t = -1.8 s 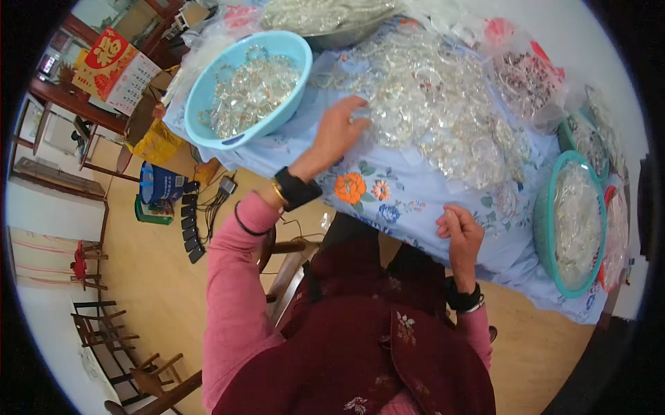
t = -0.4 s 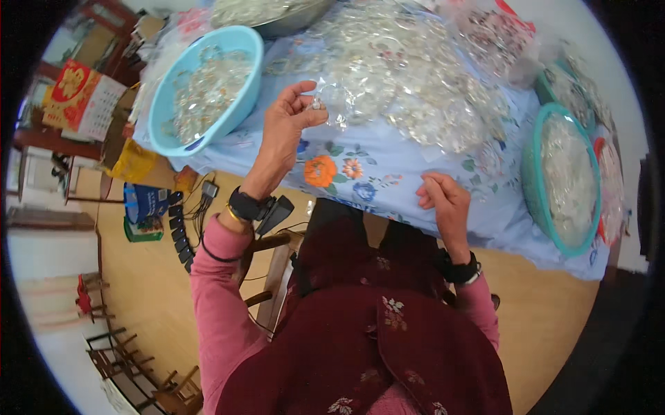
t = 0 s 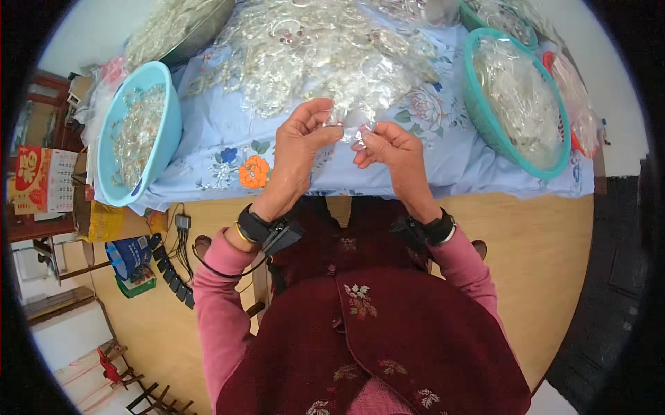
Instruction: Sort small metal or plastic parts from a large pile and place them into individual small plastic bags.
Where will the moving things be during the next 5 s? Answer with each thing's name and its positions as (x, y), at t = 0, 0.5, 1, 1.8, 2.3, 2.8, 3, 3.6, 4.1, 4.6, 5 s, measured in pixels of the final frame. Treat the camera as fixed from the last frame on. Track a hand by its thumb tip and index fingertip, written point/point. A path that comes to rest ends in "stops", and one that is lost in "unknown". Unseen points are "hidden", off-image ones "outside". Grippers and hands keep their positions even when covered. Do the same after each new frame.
bagged silver bangle: (351, 120) (351, 126) (364, 119) (408, 123) hidden hidden hidden hidden hidden hidden hidden
bagged bracelet with red beads: (288, 32) (288, 32) (288, 32) (288, 32) (288, 32) (288, 32) (288, 32) (288, 32) (288, 32) (290, 25) (367, 16)
left hand: (337, 126)/(333, 102) (332, 122)/(338, 120) (341, 125)/(346, 124) (376, 114)/(382, 118) (327, 109)/(335, 108) (295, 79)/(296, 69) (298, 75)/(289, 49) (268, 85)/(257, 70) (293, 46)/(273, 28) (289, 31)/(278, 29) (357, 23)/(360, 23)
right hand: (371, 134)/(361, 132) (377, 133)/(369, 133) (389, 121)/(377, 124) (436, 123)/(423, 123) (560, 31)/(550, 22) (492, 11)/outside (411, 93)/(405, 72) (377, 128)/(368, 122) (368, 134)/(361, 130) (366, 136)/(359, 133) (366, 140)/(358, 137)

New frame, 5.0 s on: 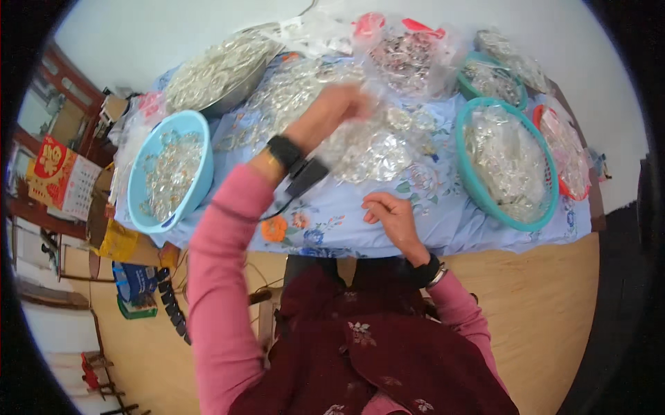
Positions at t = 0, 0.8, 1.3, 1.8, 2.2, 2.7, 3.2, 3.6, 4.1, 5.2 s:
bagged silver bracelet: hidden (297, 157) (346, 194) (362, 208) (344, 189) (238, 73) hidden hidden hidden hidden
left hand: (366, 105)/(368, 104) (291, 161)/(283, 146) (336, 175)/(343, 180) (352, 194)/(355, 199) (331, 192)/(333, 200) (235, 81)/(240, 83) (275, 166)/(271, 152) (269, 171)/(262, 155) (271, 164)/(265, 154) (301, 170)/(297, 147)
right hand: (370, 206)/(364, 203) (374, 201)/(367, 199) (379, 192)/(369, 187) (385, 197)/(380, 194) (382, 195)/(374, 191) (376, 203)/(370, 199) (376, 206)/(370, 201) unknown

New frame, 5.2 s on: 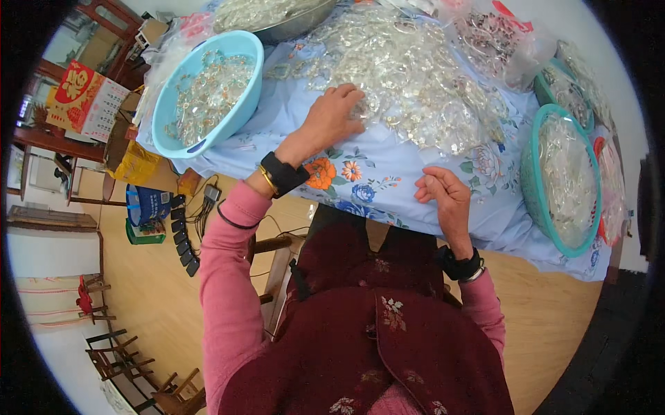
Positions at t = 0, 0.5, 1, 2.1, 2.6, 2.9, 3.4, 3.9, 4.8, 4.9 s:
bagged silver bracelet: (369, 108) (363, 104) (401, 120) hidden hidden hidden hidden hidden hidden hidden
bagged silver bracelet: hidden hidden hidden hidden hidden hidden (388, 57) (399, 92) (426, 112) (425, 117)
left hand: (360, 119)/(360, 93) (351, 105)/(352, 86) (381, 111)/(390, 92) outside (408, 65)/(395, 42) (417, 99)/(422, 78) (375, 50)/(373, 40) (377, 61)/(387, 64) (403, 113)/(404, 115) (406, 118)/(403, 122)

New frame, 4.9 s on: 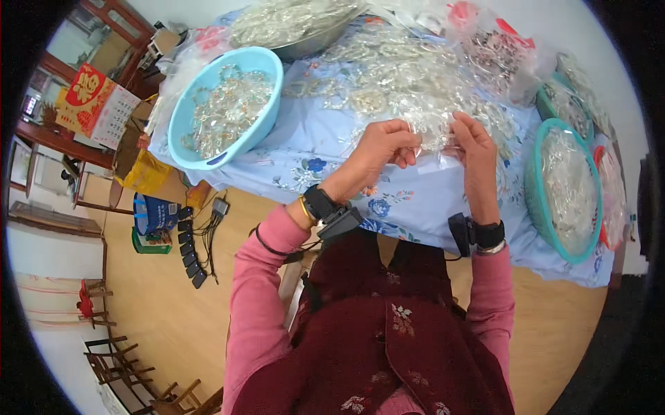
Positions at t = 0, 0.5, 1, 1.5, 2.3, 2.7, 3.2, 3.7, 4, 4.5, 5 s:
bagged silver bracelet: hidden hidden hidden hidden hidden hidden hidden hidden (387, 36) (392, 37) (417, 56)
left hand: (418, 136)/(416, 140) (344, 13)/(355, 15) (338, 112)/(337, 100) (359, 58)/(357, 46) outside (295, 2)/outside (382, 36)/(368, 26) (435, 77)/(431, 58) (378, 31)/(377, 19) (378, 33)/(378, 35) (400, 64)/(403, 66)
right hand: (458, 126)/(454, 116) (435, 173)/(431, 162) (436, 182)/(432, 174) (437, 182)/(433, 174) (434, 188)/(430, 182) (434, 189)/(430, 185) (431, 187)/(427, 181) (431, 186)/(428, 182) (427, 190)/(425, 186) (428, 188)/(425, 184) (431, 183)/(428, 177)

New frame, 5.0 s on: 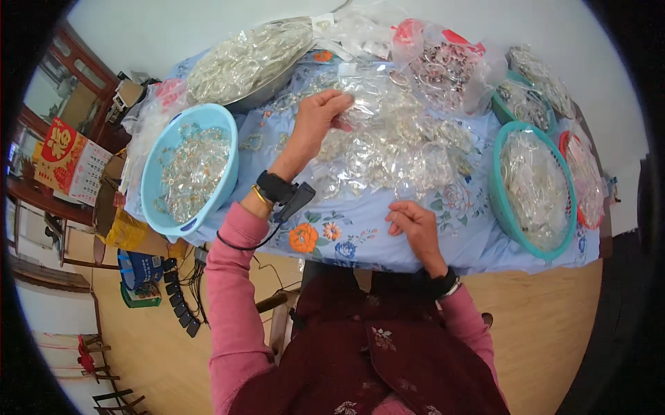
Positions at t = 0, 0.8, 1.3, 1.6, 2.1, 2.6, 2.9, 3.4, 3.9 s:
bagged silver bracelet: hidden (358, 157) (365, 158) (368, 166) hidden hidden hidden hidden hidden
bagged silver bracelet: hidden hidden hidden hidden hidden (336, 101) (331, 95) (378, 140) (382, 155)
left hand: (347, 103)/(350, 104) (342, 157)/(345, 136) (345, 150)/(346, 144) (346, 152)/(352, 154) (321, 131)/(316, 125) (331, 113)/(328, 100) (319, 106)/(322, 104) (357, 141)/(361, 140) (368, 154)/(372, 154)
right hand: (394, 213)/(391, 207) (396, 182)/(394, 170) (390, 172)/(386, 162) (388, 170)/(382, 171) (413, 161)/(408, 157) (414, 164)/(412, 154) (416, 166)/(414, 155) (402, 158)/(397, 148) (401, 165)/(395, 165)

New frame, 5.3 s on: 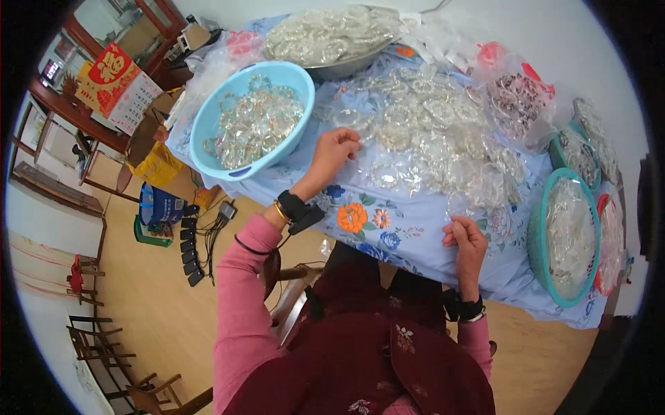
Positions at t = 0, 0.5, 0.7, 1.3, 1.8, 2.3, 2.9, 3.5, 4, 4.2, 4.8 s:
bagged thin bangle: hidden hidden (348, 121) (384, 101) (379, 87) (380, 106) hidden hidden hidden hidden hidden
bagged pale bead bracelet: hidden hidden hidden hidden hidden (326, 109) (326, 109) (334, 104) (360, 112) (376, 123) (439, 200)
left hand: (357, 146)/(360, 143) (338, 134)/(336, 115) (337, 130)/(339, 117) (364, 100)/(372, 102) (359, 98)/(366, 91) (364, 113)/(370, 110) (376, 103)/(369, 92) (335, 113)/(331, 98) (343, 101)/(367, 100) (359, 108)/(384, 108) (430, 198)/(437, 188)
right hand: (458, 224)/(453, 219) (457, 225)/(452, 219) (458, 222)/(453, 217) (455, 225)/(450, 219) (455, 224)/(450, 220) (456, 223)/(451, 219) (457, 225)/(452, 220) (456, 225)/(452, 220) (456, 225)/(451, 220) (456, 225)/(451, 221) (449, 201)/(445, 195)

